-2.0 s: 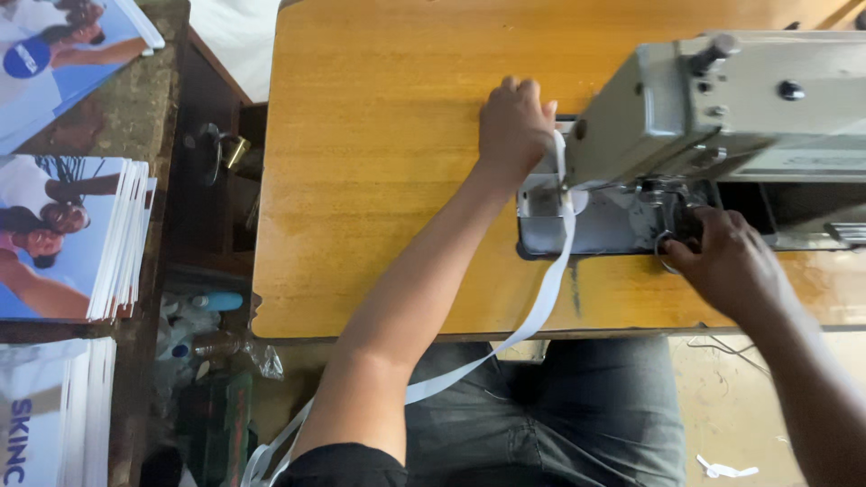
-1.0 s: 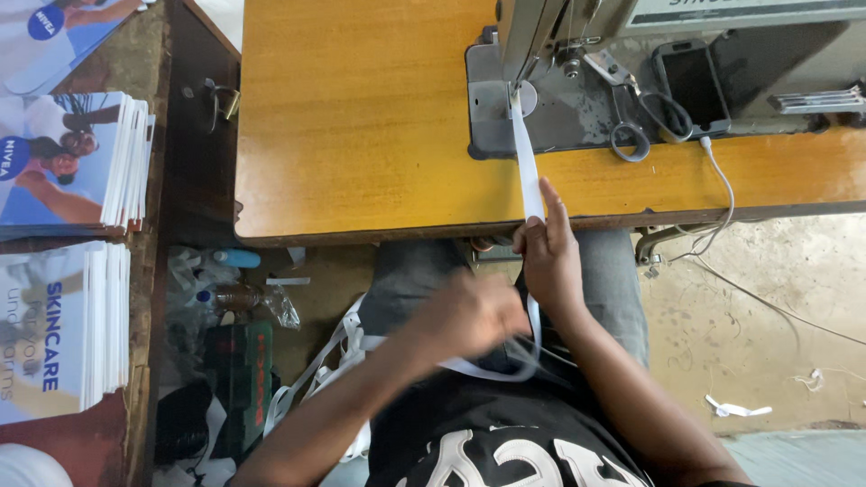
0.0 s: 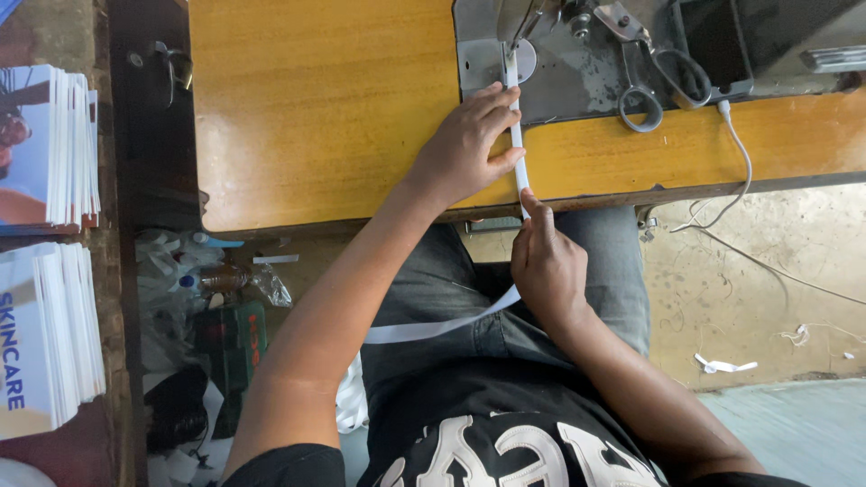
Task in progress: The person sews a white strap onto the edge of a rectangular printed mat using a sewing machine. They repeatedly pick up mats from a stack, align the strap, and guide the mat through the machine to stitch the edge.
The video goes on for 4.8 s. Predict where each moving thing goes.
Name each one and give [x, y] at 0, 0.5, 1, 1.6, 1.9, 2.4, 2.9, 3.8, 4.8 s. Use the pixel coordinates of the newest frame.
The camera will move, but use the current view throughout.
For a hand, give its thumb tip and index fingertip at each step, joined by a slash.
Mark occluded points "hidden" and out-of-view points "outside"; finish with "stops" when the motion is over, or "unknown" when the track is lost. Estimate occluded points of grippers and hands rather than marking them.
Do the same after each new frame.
long white strap: [524, 187] [526, 189] [523, 174] [522, 163] [533, 169] [526, 167] [525, 166] [520, 178] [523, 180]
left hand: [521, 151]/[518, 119] [537, 204]/[528, 168] [541, 185]/[524, 150] [532, 148]/[518, 113] [536, 134]/[520, 98] [531, 130]/[519, 104] [531, 131]/[520, 106] [544, 162]/[512, 137] [512, 141]/[509, 102]
right hand: [528, 224]/[527, 194] [529, 247]/[521, 212] [530, 236]/[522, 199] [532, 193]/[523, 168] [555, 187]/[555, 154] [766, 117]/[734, 96] [758, 125]/[729, 95] [543, 194]/[554, 165] [526, 218]/[530, 170]

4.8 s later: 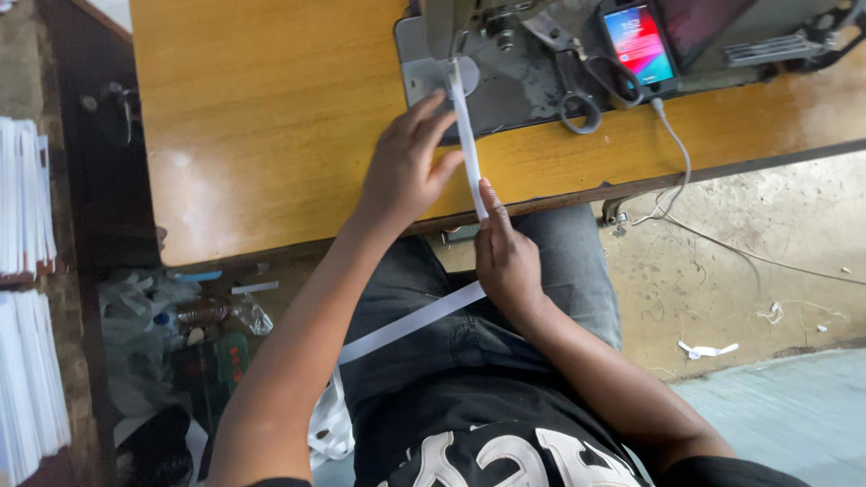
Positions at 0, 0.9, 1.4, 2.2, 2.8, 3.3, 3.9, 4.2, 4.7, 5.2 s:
left hand: [462, 153]/[454, 116] [493, 199]/[475, 166] [489, 185]/[471, 147] [483, 190]/[471, 163] [94, 292]/[69, 287] [12, 254]/outside [35, 382]/outside [13, 359]/outside [28, 228]/outside outside
right hand: [483, 225]/[482, 179] [494, 253]/[480, 214] [490, 236]/[478, 198] [495, 245]/[487, 210] [507, 250]/[495, 218] [503, 252]/[493, 218] [501, 254]/[489, 218] [500, 255]/[490, 218] [501, 261]/[490, 222] [499, 262]/[491, 221]

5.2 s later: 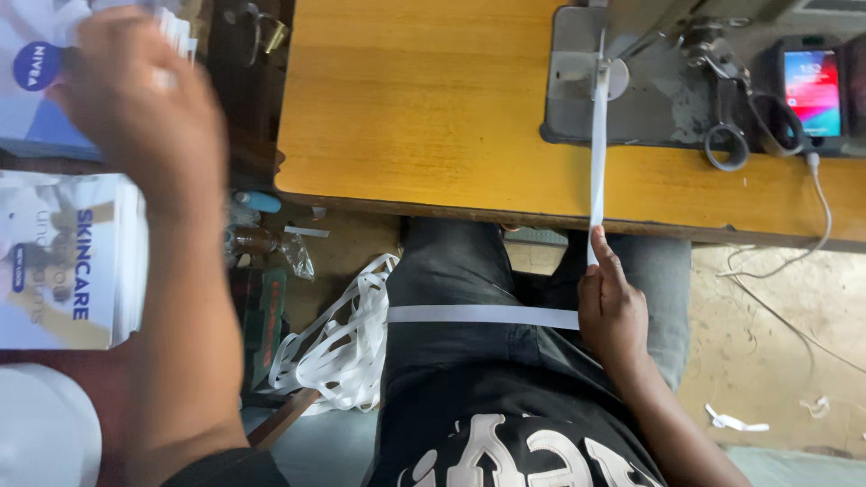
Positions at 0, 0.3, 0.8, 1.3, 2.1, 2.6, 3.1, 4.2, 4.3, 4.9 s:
long white strap: [597, 206] [605, 213] [605, 215] [604, 217] [595, 215] [596, 195] [599, 171] [604, 137] [613, 156] [596, 194]
NIVEA mat with a printed couple: [68, 74] [456, 151] [503, 155] [499, 149] [494, 145] [495, 118] [500, 73] [501, 28] [500, 27] [495, 46]
left hand: [156, 52]/[172, 48] [528, 197]/[540, 180] [619, 248]/[594, 189] [591, 193]/[615, 143] [608, 208]/[598, 159] [605, 180]/[597, 135] [590, 176]/[595, 165] [593, 101]/[601, 95] [592, 110]/[609, 102] [616, 144]/[596, 133]
right hand: [594, 274]/[597, 231] [603, 275]/[608, 229] [600, 270]/[602, 230] [601, 272]/[608, 232] [590, 284]/[590, 231] [595, 254]/[597, 203] [600, 210]/[594, 177] [611, 149]/[597, 120] [619, 167]/[610, 132] [588, 261]/[596, 214]

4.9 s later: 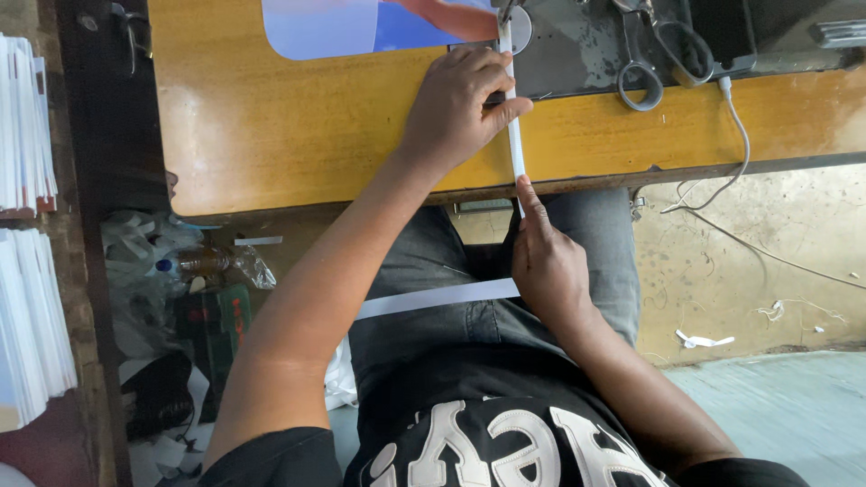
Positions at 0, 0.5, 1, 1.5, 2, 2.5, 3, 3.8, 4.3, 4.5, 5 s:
long white strap: [518, 160] [515, 166] [511, 162] [512, 157] [526, 181] [528, 169] [527, 185] [520, 189] [517, 178] [518, 168] [520, 158]
SKINCARE mat with printed deodorants: [7, 338] [7, 338] [7, 338] outside [79, 179] [404, 169] [401, 149] [398, 152] [395, 136] [392, 123] [394, 105]
left hand: [529, 103]/[506, 94] [527, 145]/[512, 112] [376, 211]/[368, 186] [37, 384]/outside [156, 230]/[149, 202] [539, 205]/[514, 189] [512, 169]/[508, 152] [531, 177]/[518, 126] [525, 168]/[512, 121] [525, 157]/[511, 109] [526, 139]/[510, 99]
right hand: [524, 230]/[523, 180] [517, 231]/[523, 185] [520, 230]/[514, 188] [518, 237]/[517, 191] [529, 244]/[526, 201] [533, 237]/[522, 214] [532, 239]/[534, 195] [520, 250]/[525, 204] [522, 241]/[526, 193] [522, 232]/[527, 183] [523, 219]/[524, 175]

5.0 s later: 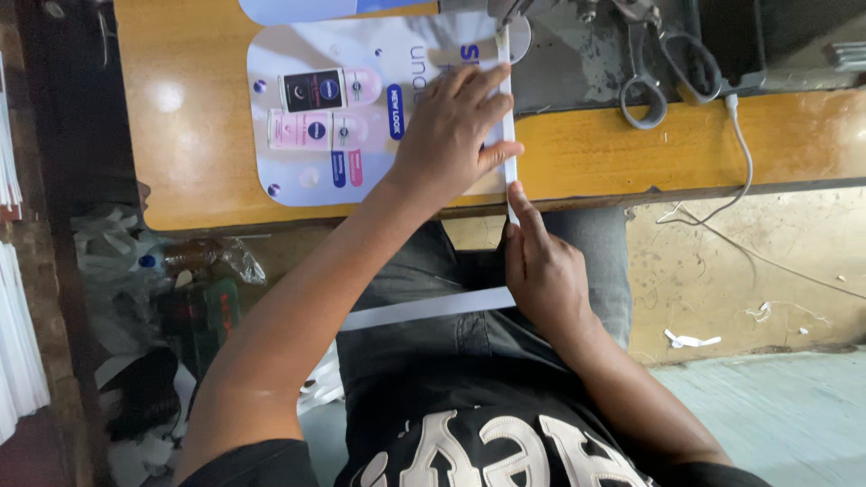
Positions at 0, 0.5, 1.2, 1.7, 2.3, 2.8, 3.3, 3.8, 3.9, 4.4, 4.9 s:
long white strap: [511, 169] [509, 151] [506, 116] [502, 95] [519, 163] [511, 165] [512, 175] [509, 170] [512, 176] [509, 171] [511, 185]
SKINCARE mat with printed deodorants: [379, 111] [368, 63] [364, 8] outside outside stops
left hand: [518, 149]/[503, 107] [508, 147]/[503, 113] [485, 98]/[503, 92] [488, 63]/[497, 62] [488, 88]/[514, 81] [524, 115]/[502, 98] [514, 150]/[508, 117] [503, 232]/[510, 215] [450, 221]/[467, 197] outside outside
right hand: [513, 233]/[515, 188] [519, 209]/[511, 164] [513, 140]/[506, 104] [508, 111]/[501, 66] [523, 187]/[526, 141] [520, 244]/[520, 191] [518, 244]/[517, 193] [519, 256]/[517, 216] [517, 251]/[516, 206] [516, 247]/[513, 208] [507, 262]/[509, 214]

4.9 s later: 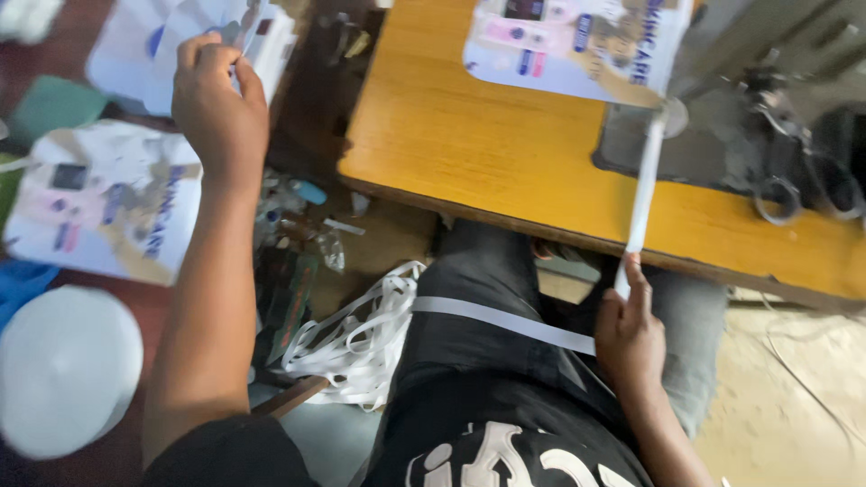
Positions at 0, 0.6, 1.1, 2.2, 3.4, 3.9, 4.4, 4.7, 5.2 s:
long white strap: [637, 233] [645, 245] [640, 257] [639, 236] [644, 205] [650, 181] [657, 149] [655, 167] [644, 206]
NIVEA mat with a printed couple: [206, 47] [557, 182] [562, 167] [554, 167] [564, 104] [568, 71] [572, 42] [572, 40] [569, 61]
left hand: [239, 71]/[244, 67] [651, 267]/[627, 242] [634, 217]/[636, 197] [648, 226]/[651, 188] [643, 191]/[643, 180] [642, 158]/[647, 159] [649, 134]/[649, 133] [649, 156]/[654, 151] [667, 156]/[663, 148]
right hand: [613, 298]/[627, 258] [641, 291]/[643, 259] [632, 294]/[643, 260] [627, 292]/[641, 246] [646, 233]/[644, 201] [655, 195]/[650, 169] [662, 168]/[651, 147] [661, 176]/[652, 165] [639, 263]/[643, 225]

